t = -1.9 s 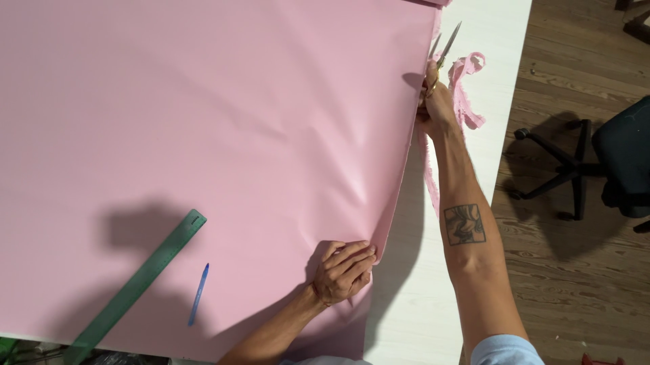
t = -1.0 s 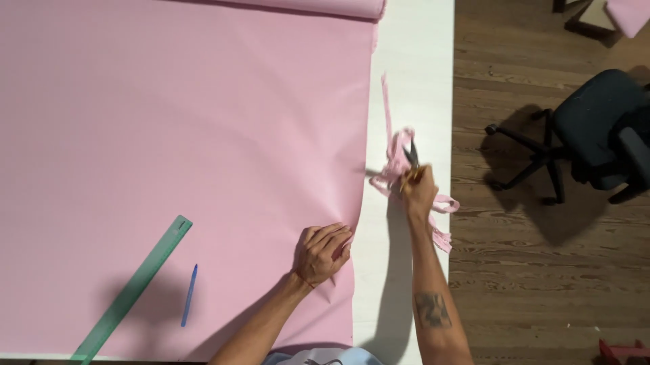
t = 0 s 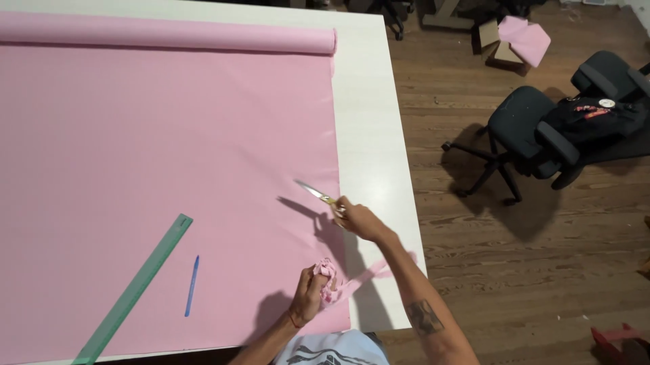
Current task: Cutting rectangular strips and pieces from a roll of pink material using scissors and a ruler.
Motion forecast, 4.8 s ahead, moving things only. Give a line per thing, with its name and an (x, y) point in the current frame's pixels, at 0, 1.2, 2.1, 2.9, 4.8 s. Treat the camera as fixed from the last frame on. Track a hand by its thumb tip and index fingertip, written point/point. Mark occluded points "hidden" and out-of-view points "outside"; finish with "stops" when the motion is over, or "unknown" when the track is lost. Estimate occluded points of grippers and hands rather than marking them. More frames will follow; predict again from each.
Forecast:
gold-handled scissors: (327, 200) (315, 218) stops
pink offcut strip: (329, 281) (422, 275) (446, 282) (390, 232) hidden
left hand: (324, 273)/(329, 281) (417, 279)/(423, 289) (461, 307)/(466, 276) (473, 292)/(465, 279) (396, 270)/(385, 252)
right hand: (334, 216)/(338, 210) (450, 252)/(444, 254) (446, 283)/(442, 268) (388, 222)/(389, 220) unknown

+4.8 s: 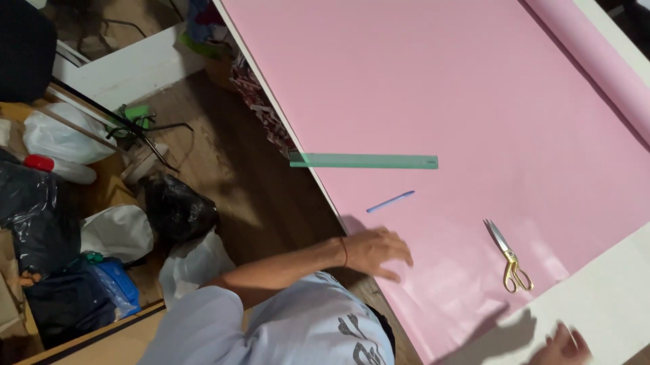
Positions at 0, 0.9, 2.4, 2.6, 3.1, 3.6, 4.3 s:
gold-handled scissors: (508, 257) (471, 208) (480, 212) (480, 206) (490, 216) (497, 214) (480, 230)
large pink sheet on a roll: (457, 137) (412, 87) (380, 62) (394, 61) (407, 53) (402, 65) (402, 65)
green plastic ruler: (364, 161) (364, 161) (364, 161) (364, 161) (364, 161) (364, 161) (340, 152)
blue ballpoint pen: (391, 202) (391, 202) (391, 202) (391, 202) (391, 202) (391, 202) (373, 148)
left hand: (396, 281)/(407, 265) (335, 116)/(326, 92) (338, 133)/(333, 106) (336, 132)/(330, 105) (333, 134)/(326, 106) (338, 135)/(335, 109) (354, 168)/(348, 164)

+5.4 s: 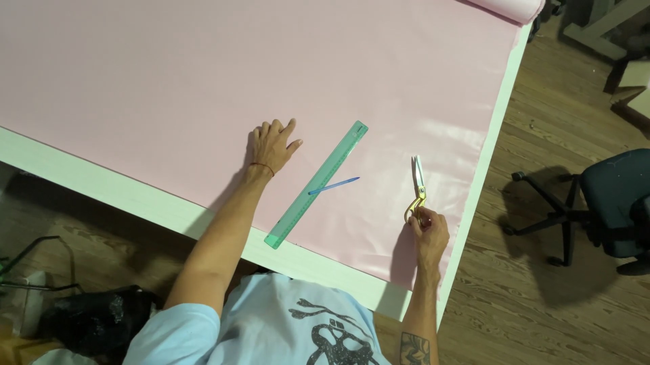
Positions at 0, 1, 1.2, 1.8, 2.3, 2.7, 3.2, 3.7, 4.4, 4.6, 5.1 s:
gold-handled scissors: (419, 194) (419, 191) (419, 191) (421, 192) (428, 191) (429, 190) (423, 194) (413, 182) (183, 105) (67, 70) outside
green plastic ruler: (317, 185) (317, 185) (317, 185) (317, 185) (330, 170) (331, 171) (323, 168) (317, 151) (317, 151) hidden hidden
left hand: (299, 141)/(291, 121) (298, 145)/(289, 126) (298, 145)/(290, 126) (289, 153)/(285, 145) (307, 217)/(296, 195) (307, 215)/(297, 197) (309, 212)/(289, 199) (265, 204)/(261, 196) (3, 175)/(6, 171) outside outside
right hand: (412, 218)/(420, 210) (414, 217)/(420, 209) (413, 216)/(420, 209) (413, 215)/(422, 208) (417, 213)/(426, 206) (396, 213)/(394, 206) (417, 214)/(424, 207) (412, 192)/(428, 187) (189, 101)/(180, 122) (91, 66)/(62, 94) outside

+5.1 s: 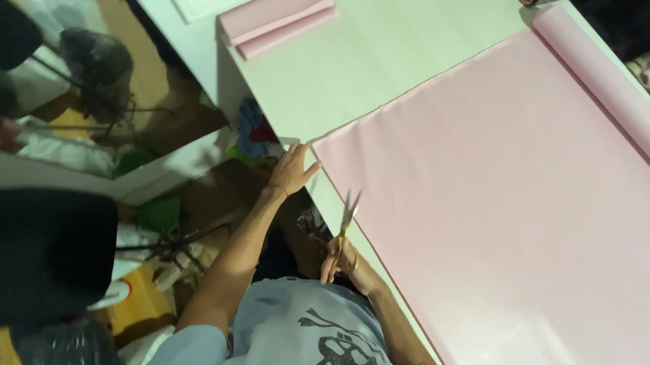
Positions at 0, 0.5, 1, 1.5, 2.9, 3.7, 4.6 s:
gold-handled scissors: (342, 234) (283, 198) (265, 177) (274, 164) (286, 160) (293, 157) (303, 155)
large pink sheet on a roll: (513, 198) (513, 198) (481, 249) (472, 257) (470, 263) (469, 266) (474, 274)
left hand: (320, 165)/(309, 150) (303, 161)/(300, 165) (292, 154)/(288, 158) (294, 153)/(290, 157) (292, 159)/(288, 164) (287, 159)/(284, 163) (282, 167)/(279, 166)
right hand: (352, 237)/(335, 254) (283, 202)/(272, 222) (256, 180)/(245, 195) (265, 164)/(256, 180) (277, 167)/(263, 180) (287, 163)/(273, 178) (294, 162)/(278, 172)

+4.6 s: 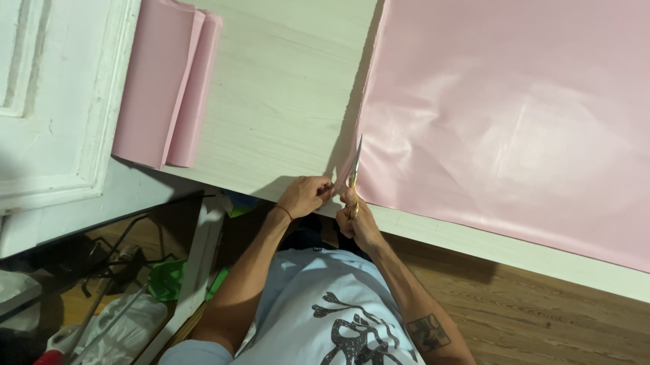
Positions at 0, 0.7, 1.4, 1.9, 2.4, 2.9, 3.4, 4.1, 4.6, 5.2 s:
gold-handled scissors: (353, 176) (356, 171) (357, 164) (360, 166) (356, 171) (339, 188) (343, 184) (346, 177) (347, 174) (350, 161)
large pink sheet on a roll: (513, 120) (509, 121) (511, 121) (521, 124) (523, 131) (505, 133) (504, 134) (498, 132) (496, 128) (498, 125)
left hand: (330, 193)/(326, 195) (329, 200)/(322, 200) (325, 208)/(324, 203) (322, 212)/(321, 209) (321, 204)/(313, 206) (335, 163)/(329, 170) (336, 167)/(331, 175) (334, 171)/(329, 178) (333, 176)/(327, 182) (331, 179)/(328, 184)
right hand: (353, 189)/(339, 204) (356, 182)/(342, 201) (360, 172)/(346, 193) (357, 176)/(349, 193) (360, 177)/(349, 197) (340, 195)/(330, 216) (339, 198)/(331, 211) (343, 186)/(331, 196) (340, 187)/(332, 197) (346, 172)/(338, 187)

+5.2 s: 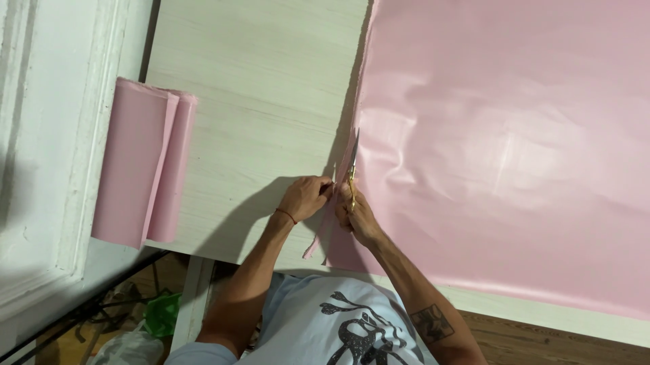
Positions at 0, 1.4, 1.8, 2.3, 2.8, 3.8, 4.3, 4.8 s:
gold-handled scissors: (351, 172) (358, 152) (360, 148) (362, 139) (367, 125) (368, 109) (371, 105) (374, 90)
left hand: (331, 188)/(327, 192) (331, 203)/(328, 205) (331, 205)/(324, 209) (333, 205)/(327, 210) (334, 207)/(327, 212) (334, 213)/(325, 219) (335, 217)/(326, 224) (334, 219)/(326, 225)
right hand: (347, 184)/(338, 198) (358, 164)/(343, 179) (362, 159)/(353, 178) (359, 151)/(352, 167) (364, 137)/(356, 155) (369, 116)/(355, 136) (367, 113)/(366, 134) (373, 98)/(368, 120)

